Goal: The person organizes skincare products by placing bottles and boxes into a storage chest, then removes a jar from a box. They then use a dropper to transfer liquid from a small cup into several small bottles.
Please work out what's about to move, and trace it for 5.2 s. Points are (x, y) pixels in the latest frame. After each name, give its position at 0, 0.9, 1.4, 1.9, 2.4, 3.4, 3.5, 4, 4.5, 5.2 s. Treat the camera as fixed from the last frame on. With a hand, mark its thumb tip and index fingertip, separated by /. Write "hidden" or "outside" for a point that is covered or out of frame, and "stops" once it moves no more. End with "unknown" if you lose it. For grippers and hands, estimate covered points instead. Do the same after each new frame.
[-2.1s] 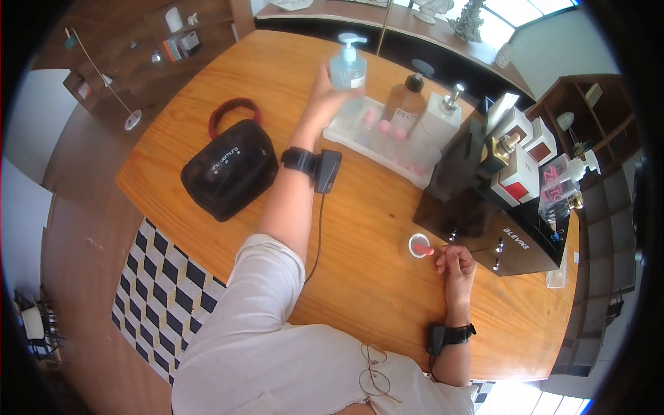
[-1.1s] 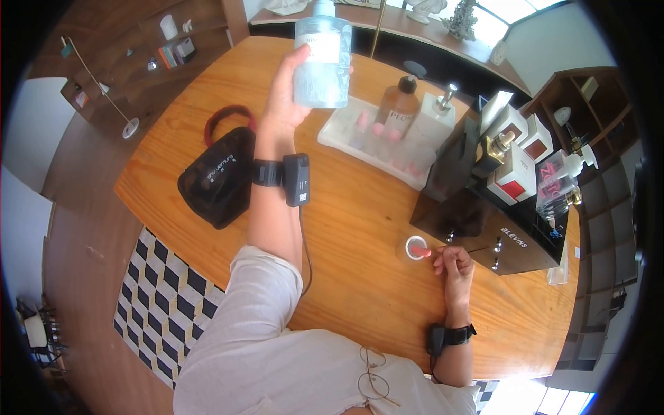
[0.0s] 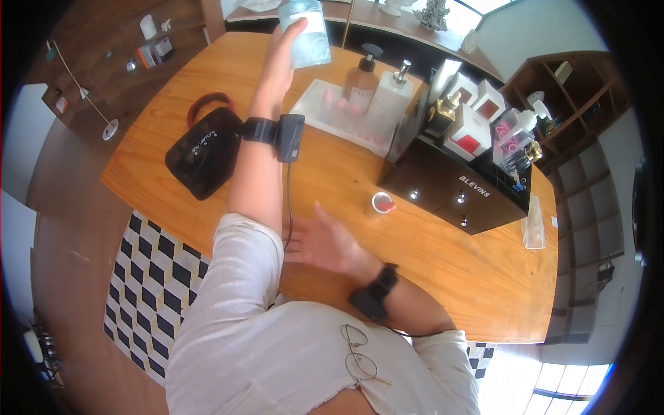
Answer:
light blue pump bottle: (305, 29) (311, 71) (325, 81) (324, 81) (333, 76) stops
left hand: (302, 21)/(305, 19) (323, 75)/(306, 56) (327, 90)/(315, 64) (319, 92)/(310, 93) (321, 78)/(323, 84) (314, 66)/(318, 72) (315, 65)/(318, 71) (367, 84)/(355, 92) (368, 86)/(351, 94) (334, 59)/(334, 64)

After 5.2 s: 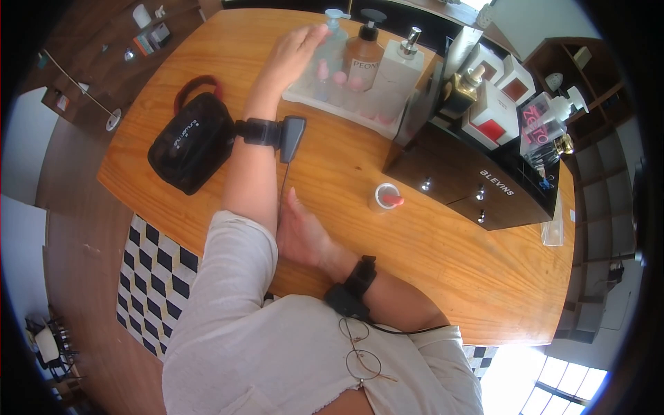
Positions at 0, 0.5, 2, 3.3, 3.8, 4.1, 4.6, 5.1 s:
small frosted squeeze bottle with pink cap: (368, 102) (368, 102) (368, 102) (368, 102) (363, 92) (320, 124) (284, 289) (295, 287)
left hand: (324, 27)/(327, 34) (317, 29)/(319, 38) (323, 88)/(324, 70) (379, 99)/(383, 86) (371, 92)/(371, 77) (315, 138)/(317, 117) (257, 353)/(254, 337) (259, 356)/(261, 339)
right hand: (294, 184)/(251, 193) (290, 185)/(250, 193) (289, 190)/(251, 195) (288, 189)/(255, 195) (277, 199)/(248, 212) (274, 221)/(255, 226) (313, 352)/(292, 334) (300, 348)/(286, 330)

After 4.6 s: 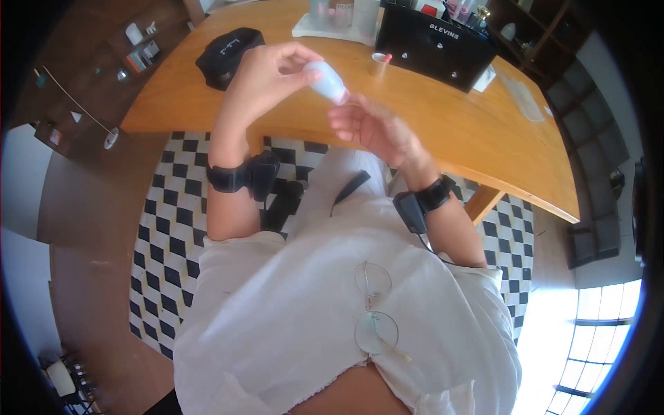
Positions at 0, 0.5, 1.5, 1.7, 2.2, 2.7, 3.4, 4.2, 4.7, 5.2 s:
small frosted squeeze bottle with pink cap: (326, 82) (330, 90) (326, 98) (327, 97) (330, 95) (333, 94) (324, 93) (320, 40) (351, 19) (360, 20)
left hand: (318, 75)/(316, 62) (320, 80)/(321, 65) (312, 82)/(319, 66) (314, 80)/(322, 66) (314, 79)/(322, 63) (317, 79)/(326, 61) (310, 82)/(319, 56) (316, 29)/(316, 16) (353, 15)/(354, 6) (359, 18)/(364, 10)
right hand: (363, 94)/(340, 100) (350, 106)/(333, 103) (350, 113)/(330, 118) (351, 111)/(330, 117) (347, 116)/(342, 106) (336, 124)/(357, 93) (332, 132)/(352, 92) (412, 55)/(411, 73) (405, 68)/(406, 77) (404, 68)/(404, 73)

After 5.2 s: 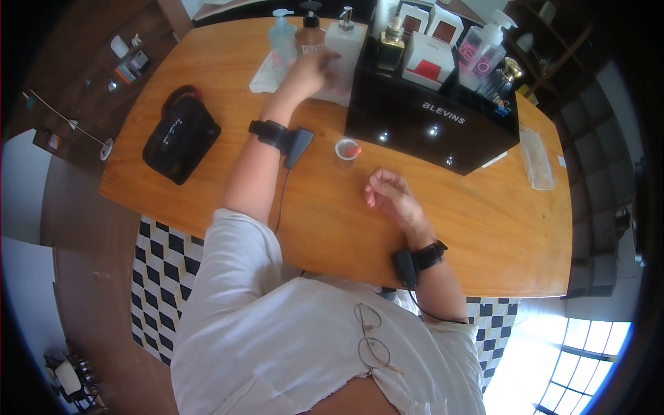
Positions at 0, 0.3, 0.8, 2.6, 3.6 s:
left hand: (329, 73)/(338, 59) (332, 75)/(338, 61) (349, 73)/(350, 71) (281, 53)/(270, 37) (283, 81)/(279, 59)

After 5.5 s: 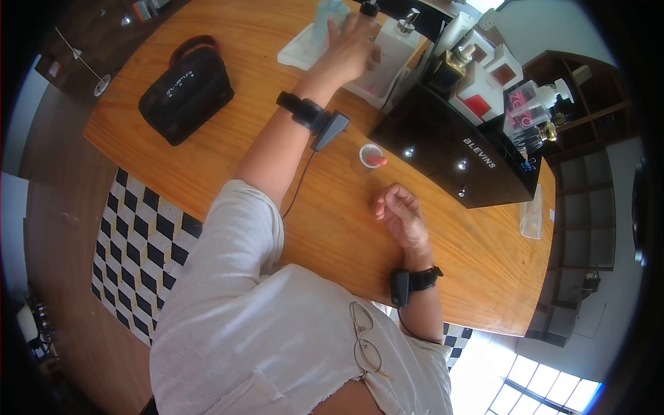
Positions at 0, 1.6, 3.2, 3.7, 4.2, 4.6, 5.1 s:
left hand: (367, 62)/(373, 61) (390, 70)/(390, 58) (377, 60)/(381, 56) (366, 56)/(369, 58) (359, 59)/(371, 59) (358, 49)/(362, 36) (356, 45)/(362, 36)

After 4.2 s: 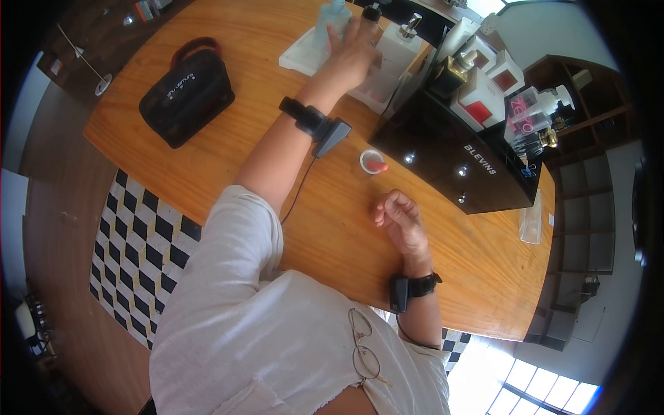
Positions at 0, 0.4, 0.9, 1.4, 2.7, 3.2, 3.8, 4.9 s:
left hand: (360, 64)/(372, 64) (359, 54)/(364, 41) (357, 49)/(364, 41) (344, 51)/(350, 42) (348, 53)/(352, 51) (307, 65)/(307, 42) (319, 73)/(319, 52) (311, 59)/(310, 28)

